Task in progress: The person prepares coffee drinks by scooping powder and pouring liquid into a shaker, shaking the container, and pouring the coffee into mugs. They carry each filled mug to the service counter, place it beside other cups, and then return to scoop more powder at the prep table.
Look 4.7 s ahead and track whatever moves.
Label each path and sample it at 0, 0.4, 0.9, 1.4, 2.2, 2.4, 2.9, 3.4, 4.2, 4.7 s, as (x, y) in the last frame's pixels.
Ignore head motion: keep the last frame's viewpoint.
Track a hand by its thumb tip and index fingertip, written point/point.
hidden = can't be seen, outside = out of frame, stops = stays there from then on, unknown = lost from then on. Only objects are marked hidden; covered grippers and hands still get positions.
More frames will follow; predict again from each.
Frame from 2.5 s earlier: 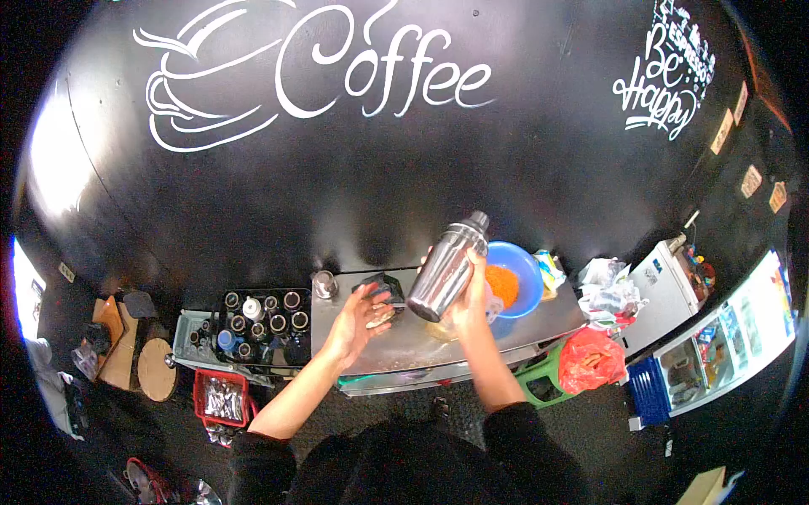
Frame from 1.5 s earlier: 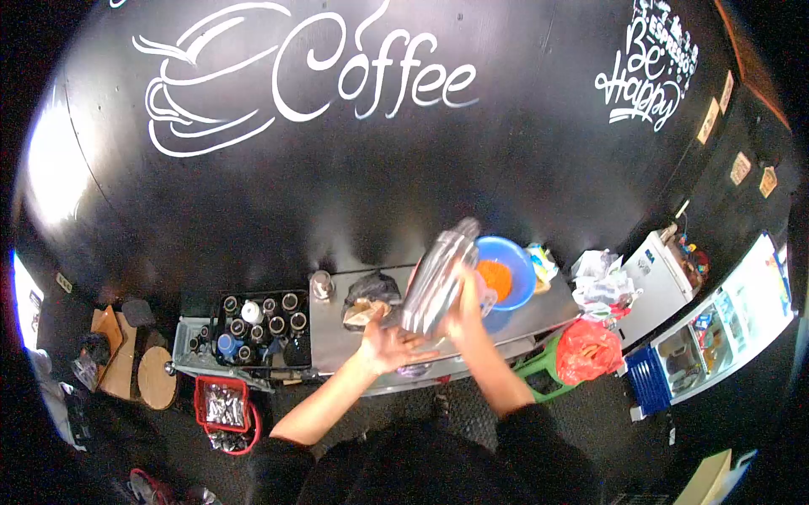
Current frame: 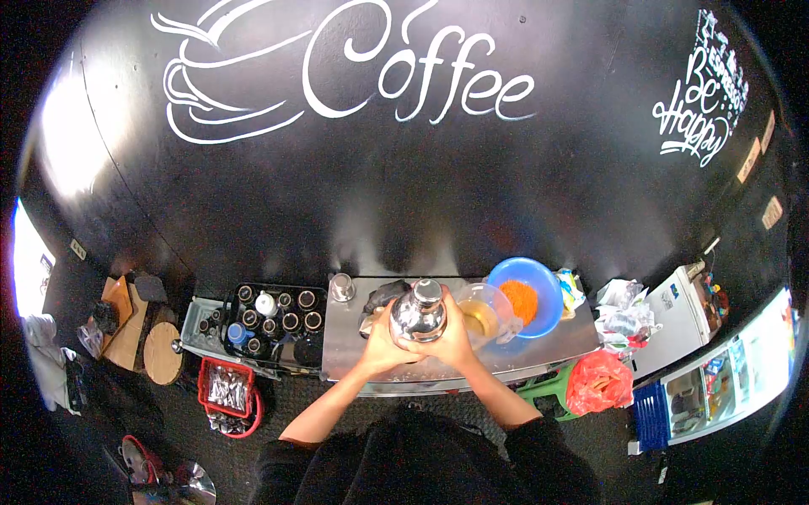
steel shaker body: (416, 321) (406, 331) (377, 342) (374, 336) stops
steel shaker lid: (423, 302) (411, 319) (377, 334) (371, 326) (368, 322) (368, 322) (368, 322) (368, 322) (368, 322) (376, 324)
black mug: (308, 351) (308, 351) (308, 351) (308, 351) (308, 351) (308, 351) (303, 347) (303, 316) (338, 331) (377, 343)
left hand: (431, 354)/(412, 298) (423, 348)/(400, 312) (377, 363)/(364, 329) (327, 350)/(325, 345) (279, 371)/(279, 363) (280, 369)/(281, 361) (277, 366)/(280, 359) (276, 326)/(280, 326) (311, 332)/(317, 334) (321, 351)/(324, 355)
right hand: (402, 342)/(424, 286) (398, 344)/(415, 302) (367, 352)/(380, 321) (364, 329)/(379, 300) (311, 337)/(302, 312) (315, 334)/(303, 318) (313, 332)/(298, 315) (298, 338)/(287, 315) (327, 351)/(342, 304) (373, 355)/(396, 309)

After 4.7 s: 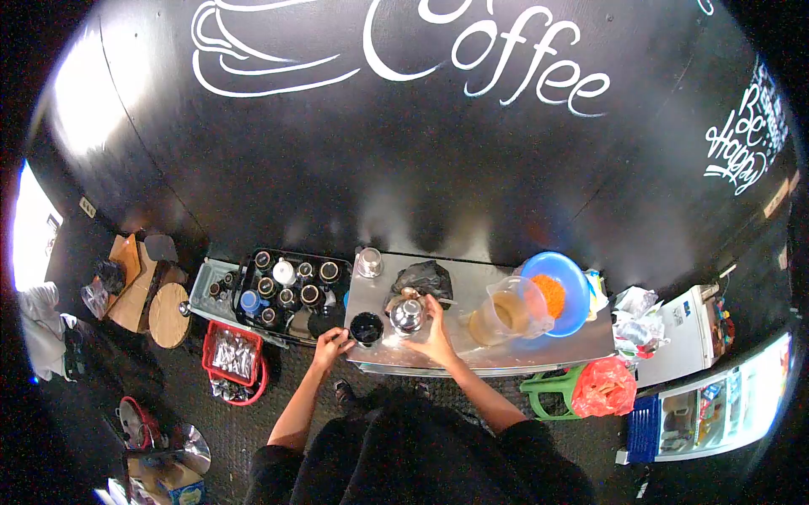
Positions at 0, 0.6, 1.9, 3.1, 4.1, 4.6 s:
steel shaker body: (406, 318) (441, 326) (490, 324) (489, 352) (412, 333) (431, 331)
steel shaker lid: (408, 309) (445, 319) (510, 307) (537, 313) (452, 315) (463, 321)
left hand: (345, 331)/(347, 336) (377, 337)/(376, 340) (493, 360)/(498, 318) (493, 390)/(502, 339) (432, 359)/(412, 325) (444, 354)/(426, 318)
right hand: (403, 342)/(432, 296) (431, 340)/(455, 310) (495, 349)/(505, 294) (556, 358)/(511, 308) (438, 314)/(459, 311) (432, 358)/(446, 318)

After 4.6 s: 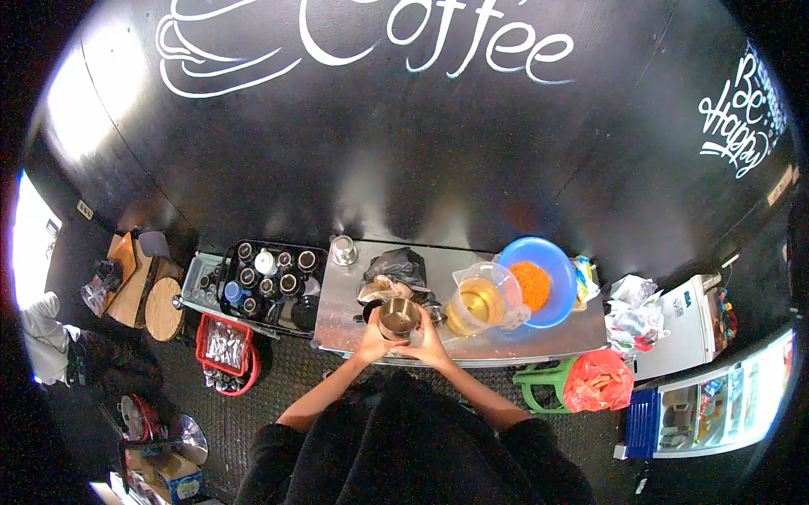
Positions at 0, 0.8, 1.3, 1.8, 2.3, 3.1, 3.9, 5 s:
steel shaker body: (398, 319) (404, 324) (405, 323) (406, 323) (407, 324) (410, 325) (403, 319) (420, 321)
left hand: (409, 343)/(392, 306) (362, 324)/(362, 320) (368, 332)/(366, 327) stops
right hand: (393, 347)/(410, 306) (394, 344)/(410, 304) (399, 343)/(405, 302) (398, 340)/(403, 300) (399, 339)/(401, 299) (399, 337)/(401, 308) (398, 339)/(401, 298) (402, 334)/(430, 304)

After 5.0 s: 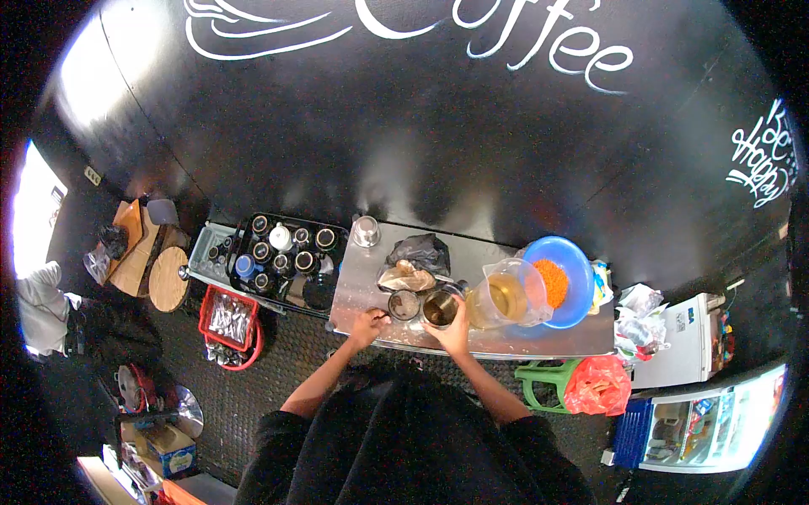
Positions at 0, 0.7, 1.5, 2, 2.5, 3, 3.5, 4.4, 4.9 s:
black mug: (403, 304) (403, 304) (397, 308) (377, 313) (295, 354) (195, 409) (136, 440) hidden hidden
left hand: (389, 319)/(387, 318) (386, 315)/(384, 321) (377, 323)/(379, 324) (349, 337)/(353, 340) (261, 397)/(268, 394) (176, 455)/(181, 448) (134, 475)/(136, 470) unknown
right hand: (424, 324)/(455, 295) (428, 326)/(454, 300) (405, 340)/(427, 288) (380, 348)/(386, 296) (293, 399)/(276, 347) (196, 449)/(166, 407) (136, 463)/(110, 439) unknown

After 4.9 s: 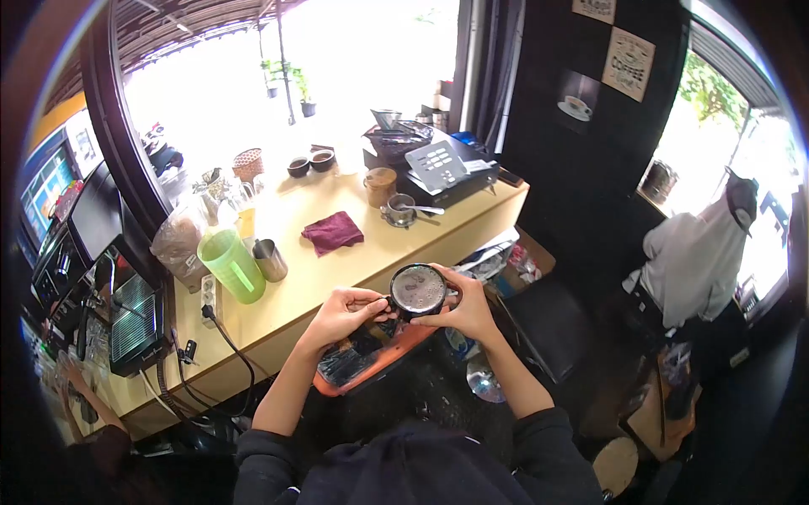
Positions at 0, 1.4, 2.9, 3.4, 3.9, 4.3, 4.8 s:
black mug: (417, 290) (325, 197) (318, 172) stops
left hand: (384, 302)/(390, 303) (312, 208)/(312, 211) (304, 195)/(304, 193) (307, 196)/(308, 195) stops
right hand: (418, 320)/(428, 268) (329, 209)/(330, 187) (316, 182)/(325, 167) (315, 173)/(322, 160) (313, 173)/(320, 159) (313, 174)/(320, 160) (335, 207)/(340, 197)

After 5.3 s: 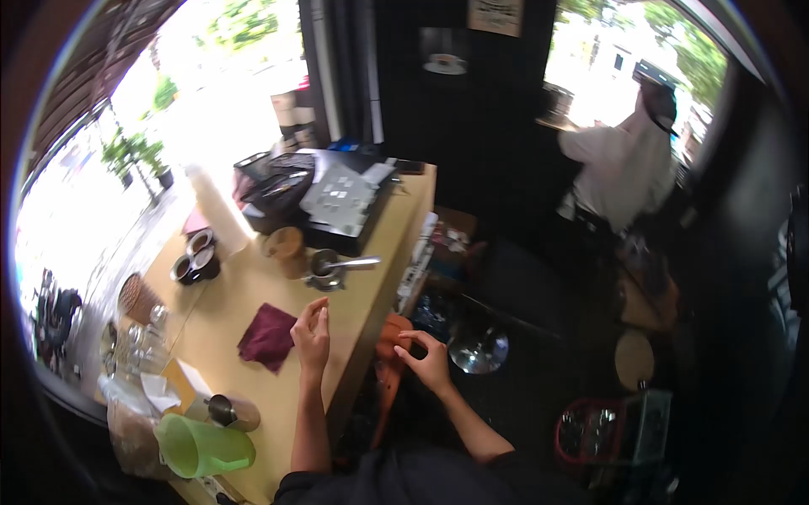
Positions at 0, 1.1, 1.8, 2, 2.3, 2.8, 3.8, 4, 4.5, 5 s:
left hand: (324, 310)/(325, 300) (530, 481)/(524, 484) outside outside outside unknown
right hand: (399, 348)/(403, 335) outside outside outside outside unknown

